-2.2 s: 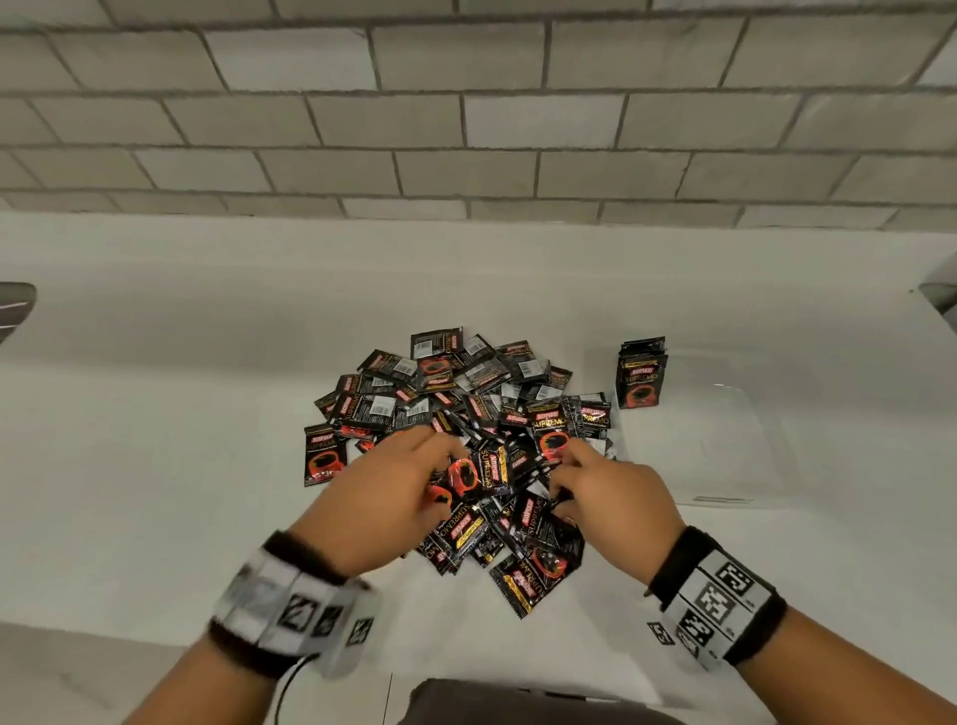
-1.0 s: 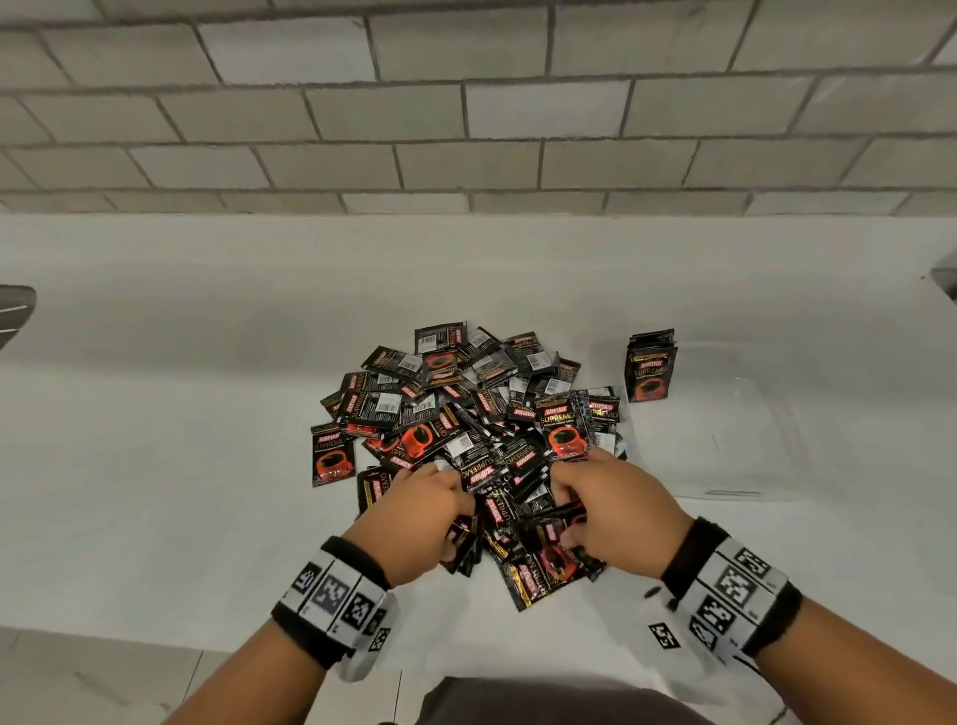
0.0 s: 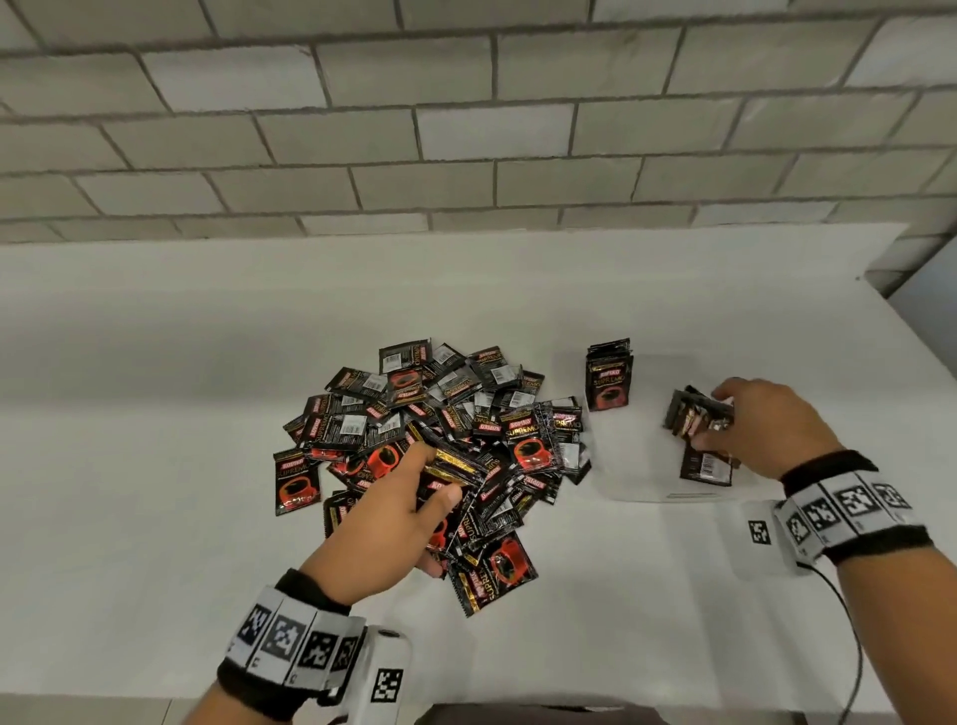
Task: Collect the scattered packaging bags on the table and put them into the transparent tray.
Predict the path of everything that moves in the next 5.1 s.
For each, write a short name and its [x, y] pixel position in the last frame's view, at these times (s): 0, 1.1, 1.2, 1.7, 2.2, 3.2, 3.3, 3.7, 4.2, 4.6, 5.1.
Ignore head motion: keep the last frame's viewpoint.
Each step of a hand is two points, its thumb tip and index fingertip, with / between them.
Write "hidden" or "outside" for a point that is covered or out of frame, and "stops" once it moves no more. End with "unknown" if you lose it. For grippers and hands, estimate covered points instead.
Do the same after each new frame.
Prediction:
bunch of black coffee sachets: [446, 475] [392, 516] [389, 517] [378, 498] [384, 458] [394, 446] [401, 450] [410, 426] hidden hidden hidden
bunch of black coffee sachets: hidden hidden hidden [489, 452] [678, 352] [698, 441] [678, 454] stops
bunch of black coffee sachets: hidden hidden hidden hidden hidden hidden hidden hidden [433, 485] [472, 519] [402, 527]
left hand: [457, 484]/[445, 449] [379, 551]/[406, 485] [381, 549]/[404, 490] [371, 495]/[381, 475] [394, 464]/[398, 464] [416, 492]/[395, 400] [418, 497]/[406, 405] [396, 441]/[416, 408] [427, 493]/[424, 492] [461, 529]/[482, 493] [414, 535]/[418, 530]
right hand: [696, 443]/[718, 406] [554, 466]/[541, 415] [498, 547]/[465, 454] [507, 446]/[489, 434] [700, 362]/[697, 341] [713, 452]/[721, 410] [690, 424]/[703, 384] [517, 480]/[520, 427] [552, 417]/[527, 379] [523, 471]/[525, 465] [508, 463]/[514, 446]

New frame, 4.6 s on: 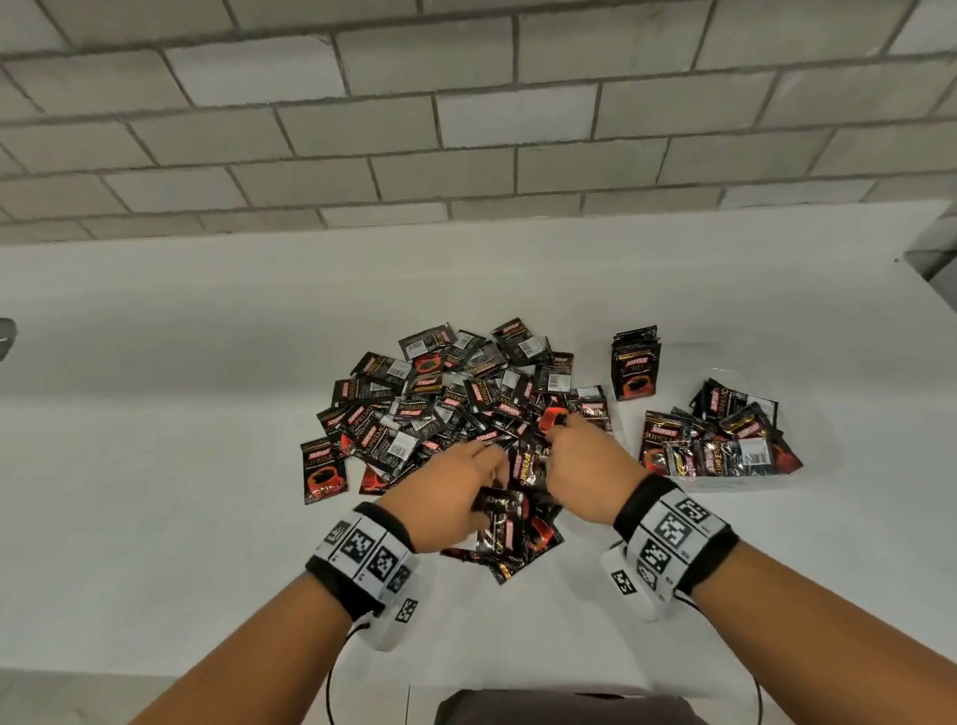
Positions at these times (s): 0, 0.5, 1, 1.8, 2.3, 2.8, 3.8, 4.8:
bunch of black coffee sachets: [532, 460] [531, 445] [512, 531] [524, 501] [742, 344] [725, 417] [733, 424] [738, 431]
bunch of black coffee sachets: [498, 508] [430, 515] [429, 542] [395, 544] [490, 532] [493, 522] [530, 519] hidden
left hand: [488, 518]/[508, 482] [443, 523]/[447, 518] [423, 547]/[431, 525] [389, 554]/[411, 512] [484, 532]/[489, 527] [486, 507]/[491, 500] [535, 554]/[514, 471] [441, 495]/[440, 488]
right hand: [549, 461]/[550, 454] [535, 453]/[539, 435] [517, 567]/[509, 526] [532, 522]/[512, 480] [733, 367]/[748, 329] [697, 422]/[711, 370] [730, 428]/[779, 387] [564, 473]/[534, 447]

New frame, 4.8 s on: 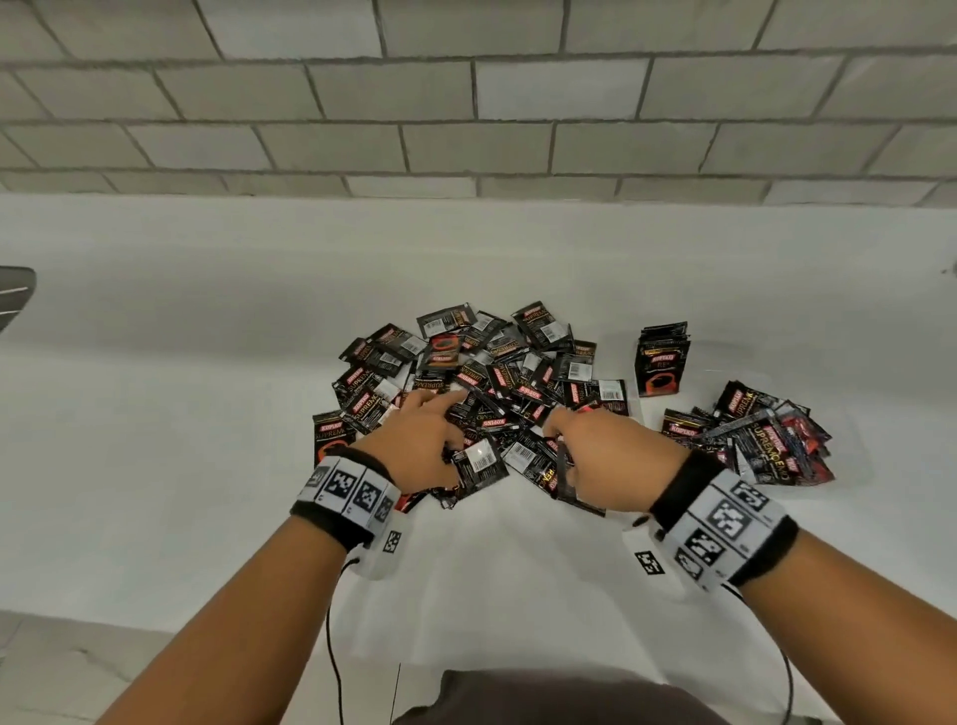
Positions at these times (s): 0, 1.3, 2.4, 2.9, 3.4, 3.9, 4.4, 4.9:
bunch of black coffee sachets: hidden hidden [558, 437] [515, 509] [738, 390] [796, 434] [791, 430] [772, 429]
bunch of black coffee sachets: hidden hidden hidden [376, 476] [441, 574] [711, 405] [748, 440] [696, 424]
left hand: [452, 477]/[452, 471] [436, 434]/[435, 428] [483, 473]/[491, 457] [385, 483]/[404, 468] [417, 570]/[429, 556] [680, 405]/[690, 387] [734, 473]/[756, 397] [472, 478]/[468, 401]
right hand: [581, 466]/[551, 438] [659, 419]/[636, 380] [569, 432]/[548, 404] [525, 501]/[525, 452] [742, 405]/[742, 376] [783, 472]/[777, 415] [795, 454]/[772, 407] [541, 446]/[553, 433]

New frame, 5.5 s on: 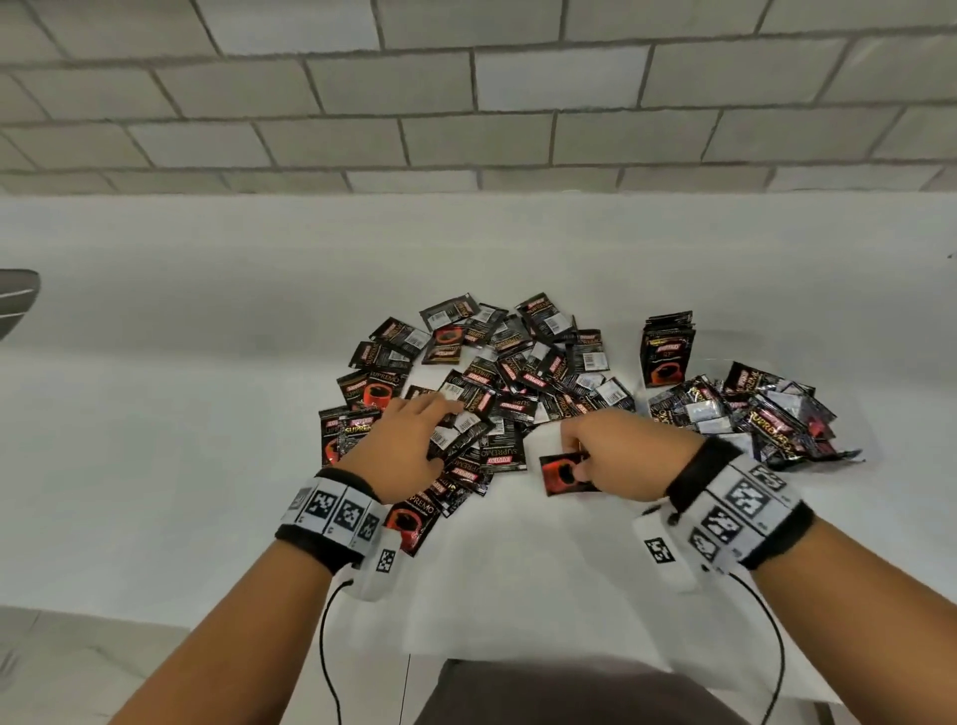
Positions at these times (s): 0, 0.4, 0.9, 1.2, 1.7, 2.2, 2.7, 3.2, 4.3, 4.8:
bunch of black coffee sachets: [565, 474] [515, 473] [516, 479] [511, 458] [508, 434] [497, 476] [476, 475] [473, 494] [782, 429] [782, 419]
bunch of black coffee sachets: hidden [442, 413] [470, 425] [465, 423] [411, 481] [421, 462] [424, 500] [398, 499] [744, 427] [737, 415]
left hand: [440, 464]/[463, 403] [457, 438]/[451, 381] [478, 475]/[473, 414] [476, 453]/[476, 416] [416, 515]/[414, 482] [420, 474]/[423, 458] [413, 535]/[441, 444] [396, 512]/[400, 481] [755, 458]/[729, 394] [767, 456]/[720, 360]
right hand: [575, 464]/[568, 457] [523, 481]/[500, 432] [526, 492]/[515, 434] [533, 468]/[522, 439] [512, 421]/[521, 418] [506, 475]/[489, 443] [484, 469]/[470, 423] [487, 485]/[485, 462] [824, 463]/[790, 404] [777, 428]/[775, 364]

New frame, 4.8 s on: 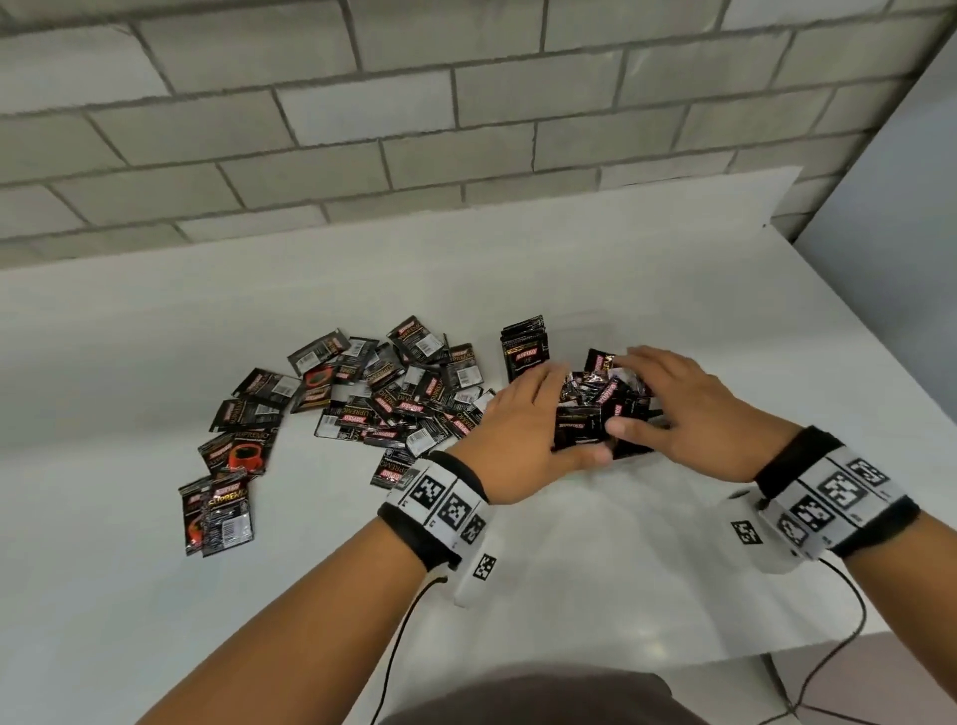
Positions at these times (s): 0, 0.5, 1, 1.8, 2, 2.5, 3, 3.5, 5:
bunch of black coffee sachets: [577, 414] [551, 425] stops
bunch of black coffee sachets: hidden hidden hidden hidden [407, 419] [386, 424] [370, 473] [377, 447] [585, 320]
bunch of black coffee sachets: hidden hidden hidden hidden [244, 575] [238, 566] [257, 587] [281, 509] [312, 414]
left hand: [606, 448]/[563, 361] [423, 381]/[420, 342] [414, 480]/[415, 431] [350, 471]/[357, 435] [252, 467]/[254, 427] [245, 549]/[231, 528] [248, 624]/[252, 580] [298, 519]/[284, 499] [318, 415]/[302, 409]
right hand: [610, 420]/[611, 355] [424, 480]/[429, 422] [430, 524]/[429, 464] [439, 498]/[436, 456] [399, 433]/[412, 415] [392, 419]/[396, 407] [384, 477]/[364, 451] [388, 444]/[358, 424] [577, 340]/[571, 307]

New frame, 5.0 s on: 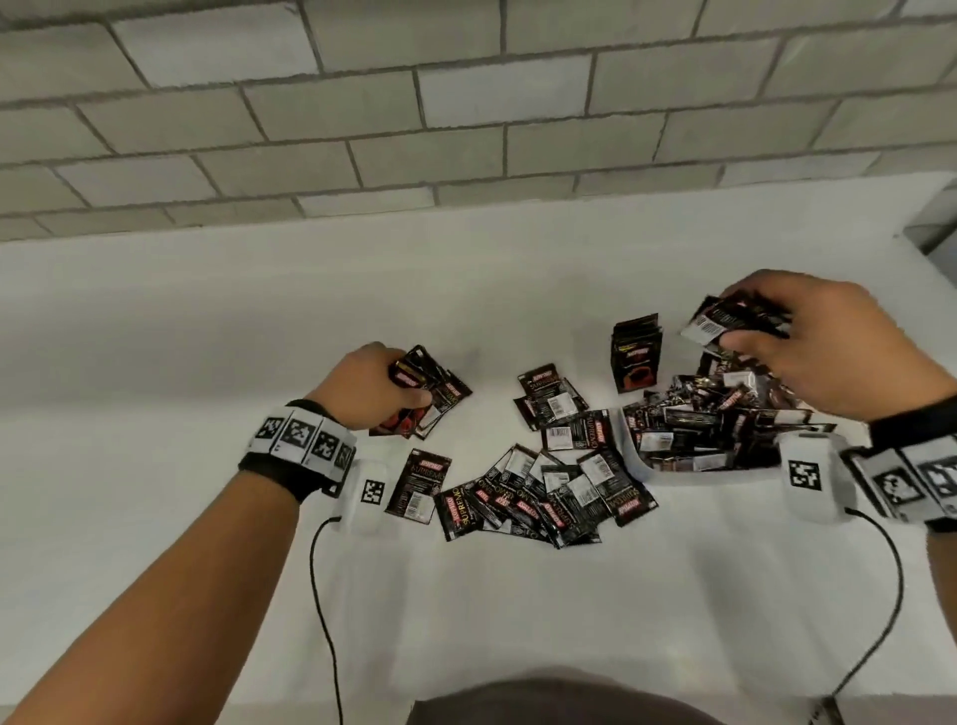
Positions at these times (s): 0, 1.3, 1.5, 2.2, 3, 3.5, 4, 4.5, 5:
bunch of black coffee sachets: [736, 321] [846, 396] [845, 396] [797, 381] stops
bunch of black coffee sachets: [423, 392] [813, 392] [810, 390] [737, 368] stops
bunch of black coffee sachets: hidden hidden hidden [610, 418] [540, 448] [548, 452] [569, 456] [538, 468] [523, 472]
bunch of black coffee sachets: hidden hidden hidden [505, 499] [465, 495] [435, 482] [479, 488] [487, 469] [513, 554]
left hand: [432, 394]/[415, 386] [822, 430]/[815, 362] [827, 446]/[833, 355] [571, 387]/[580, 348] [465, 533]/[457, 426] [418, 530]/[424, 452] [461, 503]/[453, 480] [470, 490]/[473, 454] [484, 558]/[497, 537]
right hand: [723, 342]/[719, 307] [829, 452]/[827, 357] [825, 450]/[824, 350] [710, 465]/[665, 452] [569, 609]/[536, 485] [571, 497]/[538, 473] [594, 468]/[567, 419] [551, 458]/[539, 414] [562, 480]/[527, 430]

